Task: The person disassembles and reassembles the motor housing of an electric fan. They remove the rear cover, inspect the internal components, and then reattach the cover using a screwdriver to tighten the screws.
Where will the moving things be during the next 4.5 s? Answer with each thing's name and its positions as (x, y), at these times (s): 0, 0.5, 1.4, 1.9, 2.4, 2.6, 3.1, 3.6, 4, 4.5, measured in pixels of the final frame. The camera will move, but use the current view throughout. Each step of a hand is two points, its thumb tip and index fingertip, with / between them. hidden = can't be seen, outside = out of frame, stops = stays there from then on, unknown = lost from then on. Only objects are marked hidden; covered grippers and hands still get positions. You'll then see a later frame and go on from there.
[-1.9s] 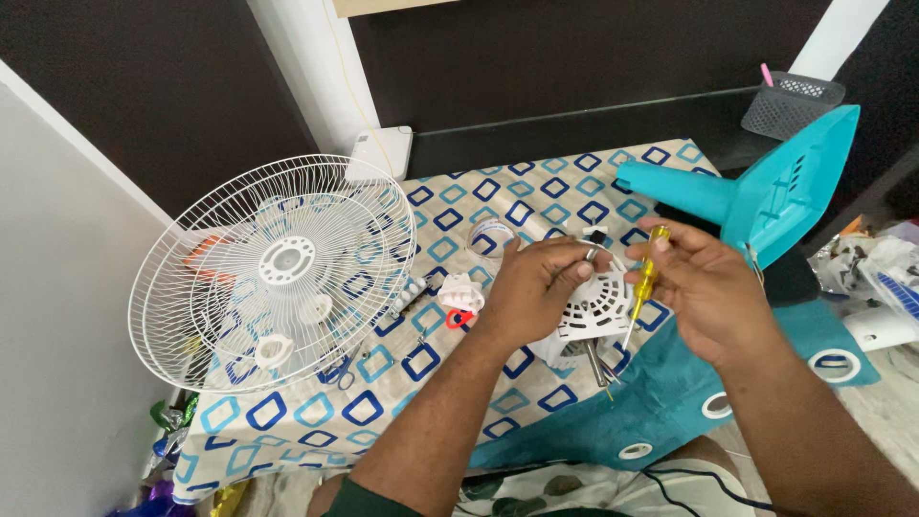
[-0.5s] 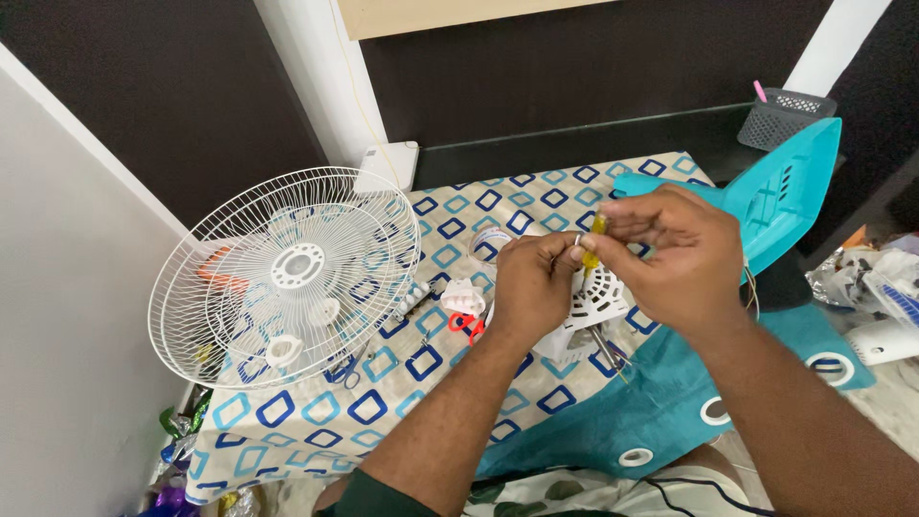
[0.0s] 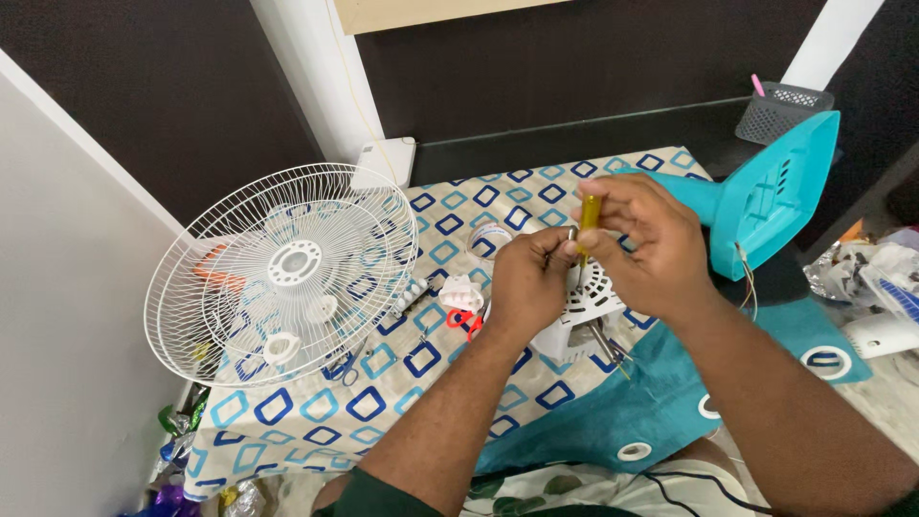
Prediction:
yellow-handled screwdriver: (586, 241) (574, 258) (593, 248) (602, 245) (592, 253) (594, 255) (595, 259) (700, 245) (647, 296) (632, 315)
left hand: (580, 240)/(584, 243) (573, 244)/(584, 238) (577, 244)/(584, 238) (573, 241)/(581, 243) (575, 245)/(583, 248) (580, 248)/(586, 247) (584, 251)/(589, 247) (578, 239)/(586, 252) (602, 248)/(611, 258) (614, 305)/(592, 228)
right hand: (588, 233)/(591, 186) (571, 255)/(573, 223) (584, 237)/(592, 202) (587, 239)/(608, 196) (592, 244)/(602, 208) (586, 244)/(599, 206) (588, 244)/(602, 213) (710, 212)/(741, 187) (607, 329)/(615, 256) (570, 337)/(622, 273)

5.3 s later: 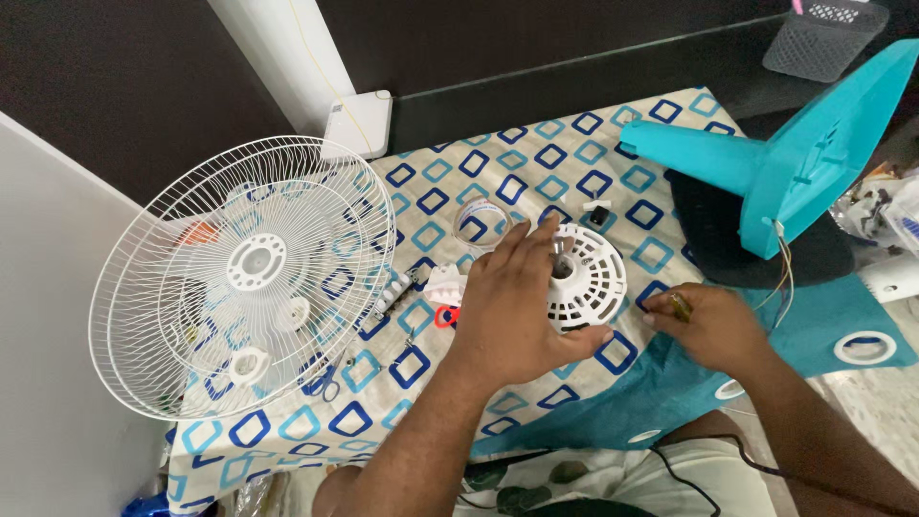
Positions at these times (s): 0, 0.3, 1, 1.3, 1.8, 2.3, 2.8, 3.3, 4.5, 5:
yellow-handled screwdriver: (679, 306) (677, 302) (701, 277) (637, 289) (633, 296) (619, 304) (629, 310) (627, 300) (674, 246) (615, 238)
left hand: (597, 337)/(550, 228) (595, 345)/(563, 243) (594, 350)/(562, 248) (599, 342)/(559, 235) stops
right hand: (648, 321)/(650, 307) (650, 316)/(655, 302) (652, 277)/(645, 264) (599, 299)/(593, 282) (593, 307)/(585, 292) (599, 325)/(583, 291) (610, 326)/(587, 304) (591, 311)/(585, 296) (685, 216)/(662, 198) (601, 226)/(611, 175)

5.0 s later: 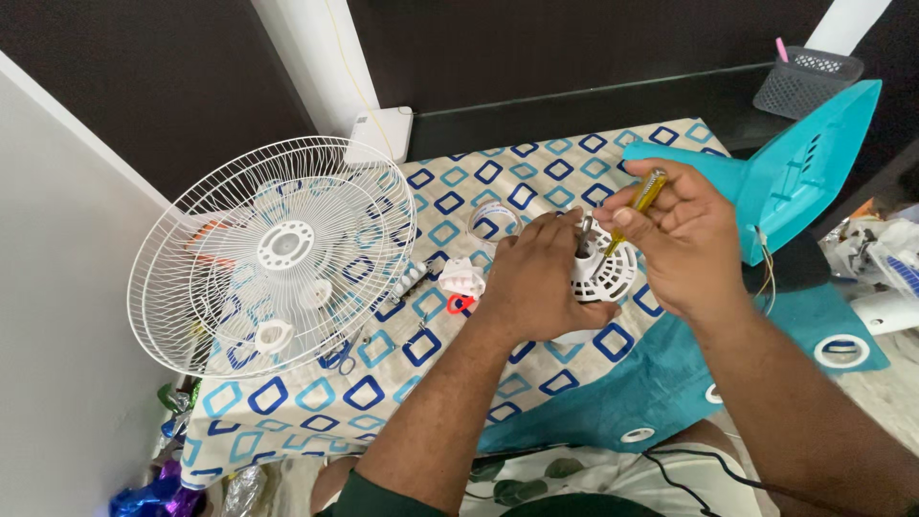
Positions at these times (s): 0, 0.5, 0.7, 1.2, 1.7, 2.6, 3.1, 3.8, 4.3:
yellow-handled screwdriver: (627, 223) (613, 231) (610, 237) (621, 228) (626, 211) (637, 229) (634, 223) (645, 224) (632, 223)
left hand: (610, 316)/(573, 221) (610, 290)/(580, 225) (592, 263)/(586, 223) (586, 219)/(586, 171) (648, 201)/(638, 144) (606, 242)/(611, 237) (603, 222)/(595, 228) (600, 240)/(609, 230) (611, 242)/(596, 237)
right hand: (616, 211)/(627, 168) (623, 225)/(621, 177) (619, 234)/(613, 196) (595, 229)/(627, 183) (604, 231)/(628, 208) (623, 249)/(666, 173) (620, 222)/(654, 180) (630, 221)/(654, 175) (636, 218)/(640, 168)

